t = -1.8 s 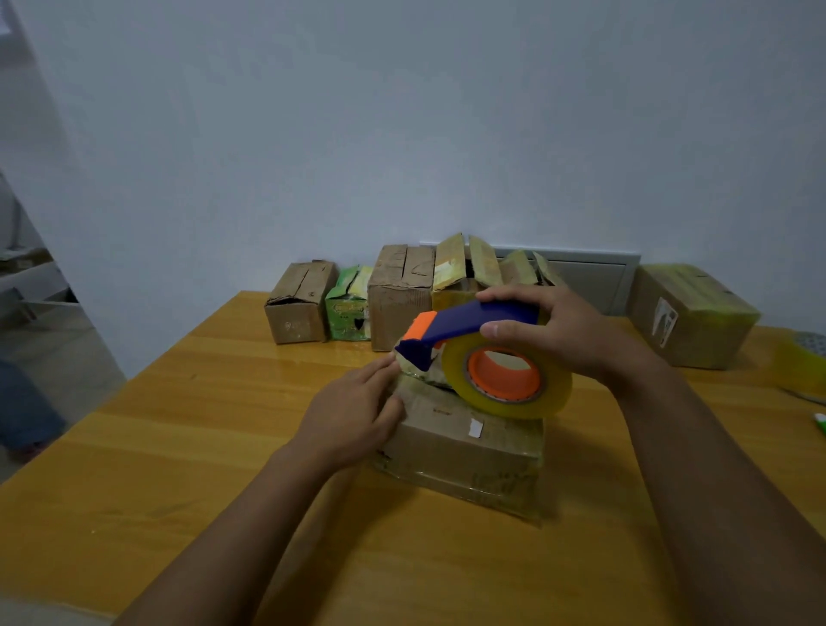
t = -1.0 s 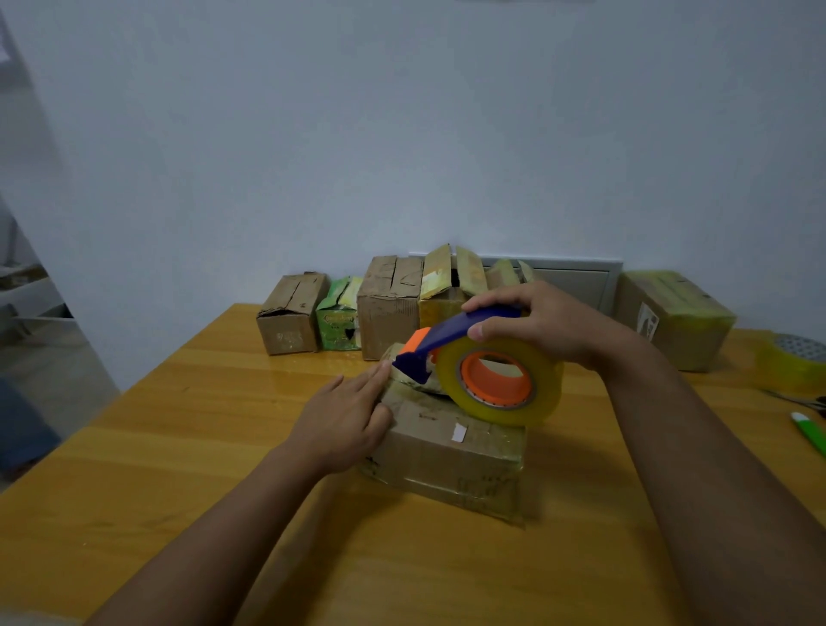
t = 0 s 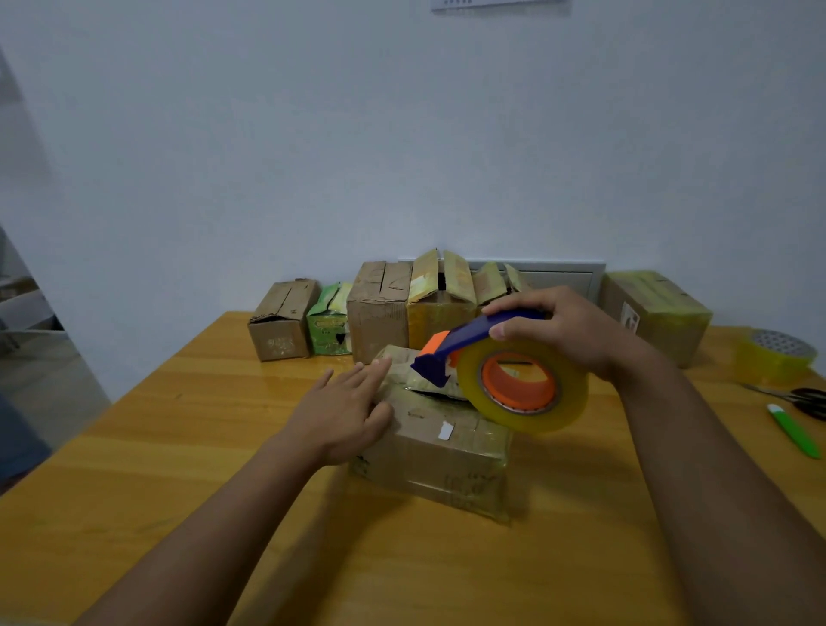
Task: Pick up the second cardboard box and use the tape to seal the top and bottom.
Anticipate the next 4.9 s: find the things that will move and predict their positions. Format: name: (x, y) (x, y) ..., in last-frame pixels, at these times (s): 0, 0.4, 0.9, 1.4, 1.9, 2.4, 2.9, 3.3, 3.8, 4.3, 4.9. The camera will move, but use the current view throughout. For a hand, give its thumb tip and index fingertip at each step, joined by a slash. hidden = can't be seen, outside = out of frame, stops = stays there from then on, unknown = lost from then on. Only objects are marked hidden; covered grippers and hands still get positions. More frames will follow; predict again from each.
brown cardboard box with small white sticker: (431, 434) (432, 432) (433, 432) (431, 430) (432, 429) (426, 423) (405, 416) (408, 419) (412, 422) (350, 428) (326, 418)
blue and orange tape dispenser with tape roll: (508, 365) (502, 364) (507, 365) (564, 398) (564, 426) (562, 432) (527, 441) (532, 455) (548, 472) (501, 459) (472, 441)
left hand: (389, 399)/(391, 353) (426, 407)/(415, 360) (421, 403)/(419, 360) (421, 403)/(417, 362) (431, 409)/(425, 379) (497, 469)/(466, 384) (465, 462)/(470, 389) (463, 461)/(466, 393) (462, 465)/(470, 395) (414, 456)/(422, 387) (392, 425)/(405, 372)
right hand: (493, 328)/(480, 314) (477, 327)/(469, 314) (490, 328)/(477, 314) (552, 363)/(536, 344) (570, 412)/(551, 373) (577, 421)/(558, 377) (537, 441)/(530, 392) (544, 464)/(544, 405) (564, 476)/(565, 418) (513, 459)/(506, 412) (485, 445)/(476, 395)

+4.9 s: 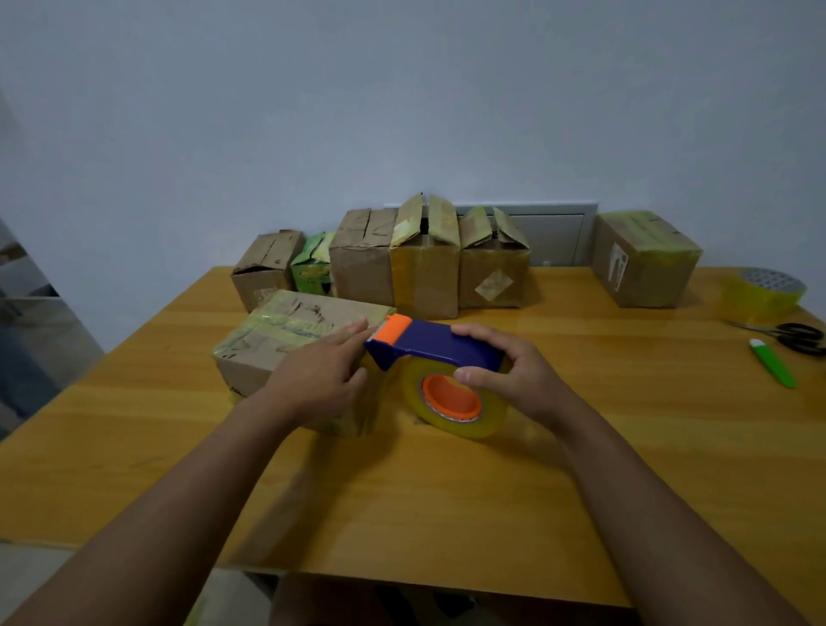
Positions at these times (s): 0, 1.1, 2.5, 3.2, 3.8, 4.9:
brown cardboard box with small white sticker: (305, 356) (308, 356) (302, 355) (294, 350) (296, 363) (384, 360)
blue and orange tape dispenser with tape roll: (445, 373) (451, 387) (475, 384) (459, 378) (468, 378) (493, 323)
left hand: (370, 363)/(383, 312) (376, 361)/(392, 351) (372, 365)/(364, 325) (354, 372)/(335, 339) (326, 392)/(320, 327) (400, 358)/(398, 312)
right hand: (457, 375)/(450, 329) (427, 362)/(421, 346) (479, 343)/(475, 329) (457, 368)/(463, 329) (472, 361)/(480, 326) (532, 305)/(515, 258)

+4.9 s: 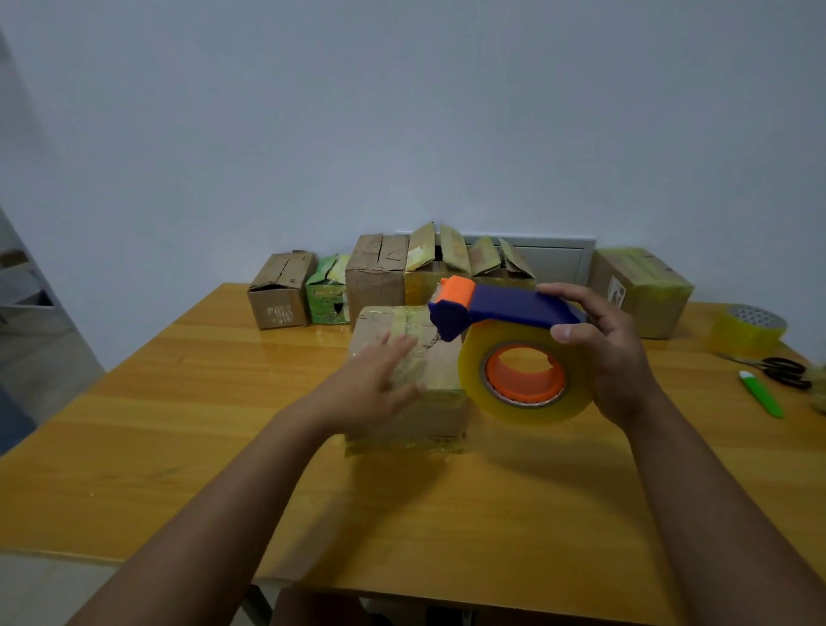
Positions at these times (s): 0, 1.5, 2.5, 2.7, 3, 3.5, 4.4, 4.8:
brown cardboard box with small white sticker: (408, 378) (408, 378) (408, 378) (408, 378) (408, 378) (408, 378) (398, 377) (380, 368)
blue and orange tape dispenser with tape roll: (516, 346) (529, 375) (535, 389) (540, 389) (545, 381) (546, 386) (526, 414) (485, 418)
left hand: (423, 377)/(420, 334) (354, 345)/(357, 359) (332, 368)/(332, 383) (335, 366)/(336, 379) (339, 366)/(340, 378) (339, 381)/(339, 386) (389, 411)/(396, 380) (407, 417)/(390, 373)
right hand: (555, 331)/(536, 288) (547, 360)/(527, 315) (553, 369)/(524, 330) (559, 365)/(532, 327) (562, 358)/(535, 320) (557, 361)/(530, 325) (549, 400)/(527, 357) (506, 411)/(497, 365)

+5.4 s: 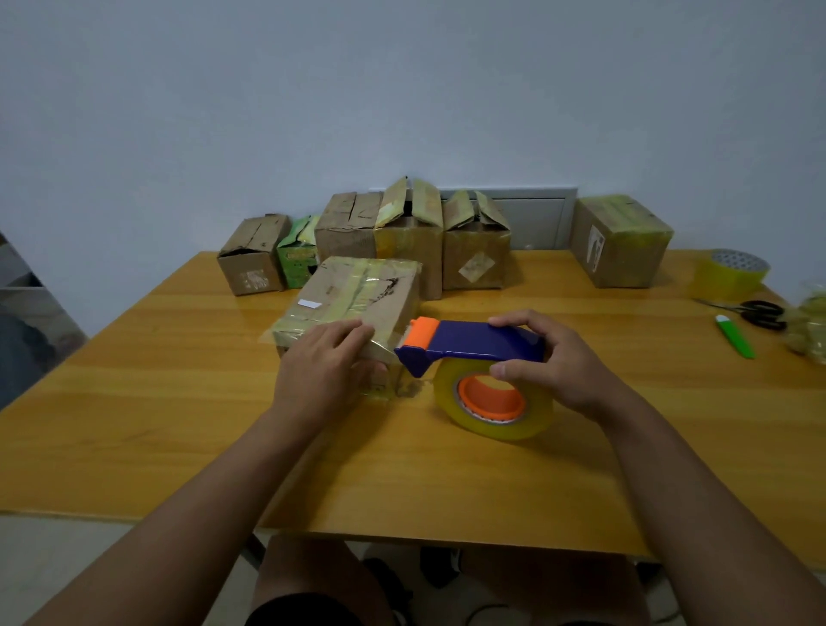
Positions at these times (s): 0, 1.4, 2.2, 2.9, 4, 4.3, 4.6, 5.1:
blue and orange tape dispenser with tape roll: (484, 374) (481, 344) (466, 337) stops
left hand: (378, 363)/(366, 336) (380, 362)/(401, 325) (307, 364)/(293, 328) (370, 325)/(375, 321) (407, 332)/(374, 327) (407, 344)/(370, 334) (402, 348)/(372, 327) (396, 349)/(367, 333)
right hand: (492, 371)/(487, 323) (483, 331)/(497, 295) (464, 327)/(495, 294) (467, 333)/(502, 297) (468, 337)/(502, 299) stops

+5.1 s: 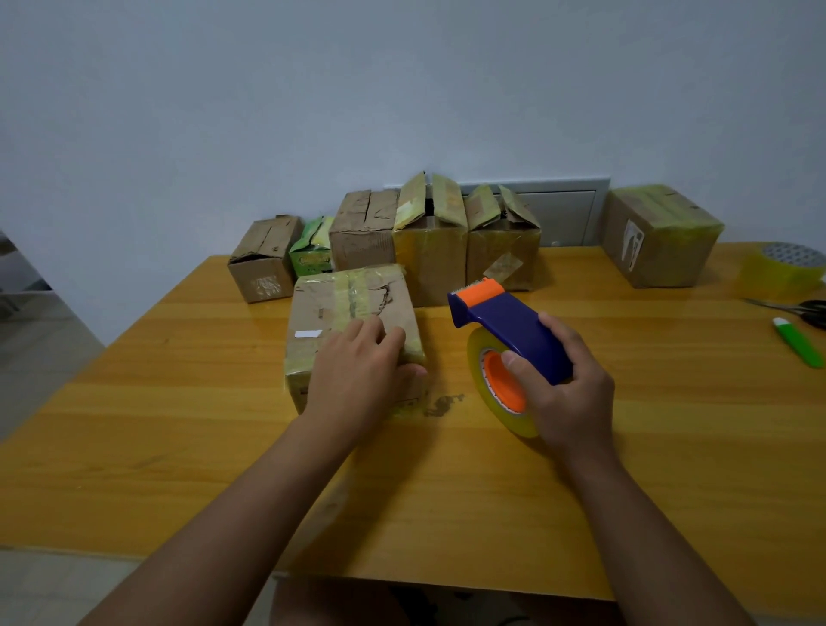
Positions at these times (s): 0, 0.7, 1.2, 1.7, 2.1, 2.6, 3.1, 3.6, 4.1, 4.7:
brown cardboard box with small white sticker: (355, 337) (355, 338) (357, 340) (357, 342) (351, 344) (377, 350) (377, 348) (376, 351) (339, 358) (344, 355)
left hand: (424, 367)/(391, 349) (405, 357)/(398, 343) (394, 351)/(397, 333) (385, 362)/(375, 349) (394, 362)/(367, 353) (375, 383)/(379, 354) (343, 383)/(349, 363) (346, 386)/(334, 363) (394, 378)/(367, 372) (394, 386)/(387, 354)
right hand: (509, 358)/(543, 311) (509, 356)/(544, 312) (515, 360)/(546, 312) (513, 357)/(545, 312) (516, 359)/(546, 311) (515, 361)/(545, 311) (518, 362)/(547, 312) (518, 361)/(548, 314) (527, 358)/(557, 314) (520, 361)/(553, 312)

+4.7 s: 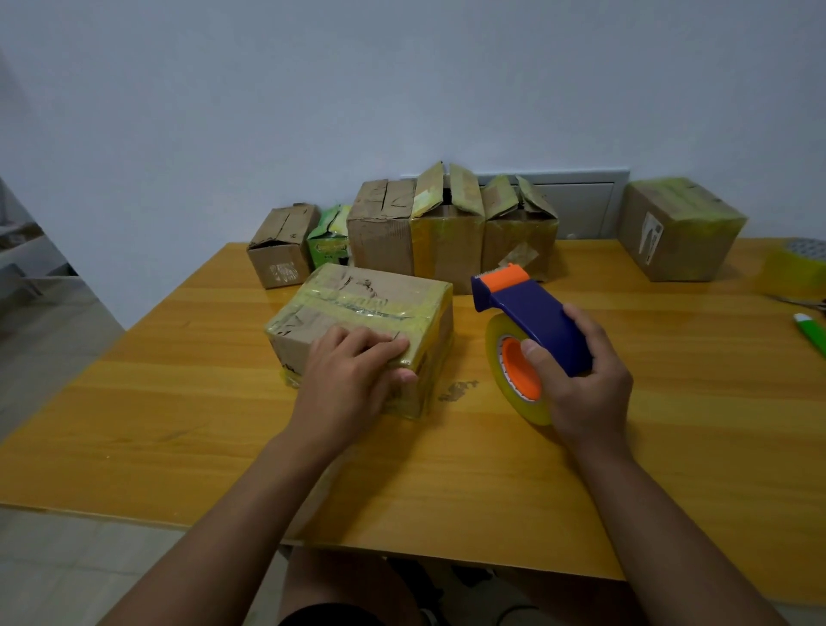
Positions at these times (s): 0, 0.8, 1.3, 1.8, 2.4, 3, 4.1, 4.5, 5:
brown cardboard box with small white sticker: (363, 337) (359, 338) (366, 337) (359, 345) (351, 336) (402, 329) stops
blue and orange tape dispenser with tape roll: (529, 342) (531, 341) (529, 342) (528, 342) (530, 341) (529, 342) (496, 342) (487, 342) (519, 348)
left hand: (411, 368)/(404, 338) (426, 346)/(410, 324) (431, 336)/(404, 296) (342, 389)/(361, 339) (436, 356)/(426, 321) (366, 357)/(385, 340) (387, 293)/(419, 317) (393, 322)/(408, 328) (341, 300)/(347, 311)
right hand: (537, 345)/(571, 299) (538, 346)/(570, 301) (532, 345)/(569, 301) (533, 347)/(569, 302) (531, 345)/(571, 302) (534, 345)/(570, 301) (532, 332)/(511, 267) (516, 338)/(500, 270) (544, 344)/(514, 274)

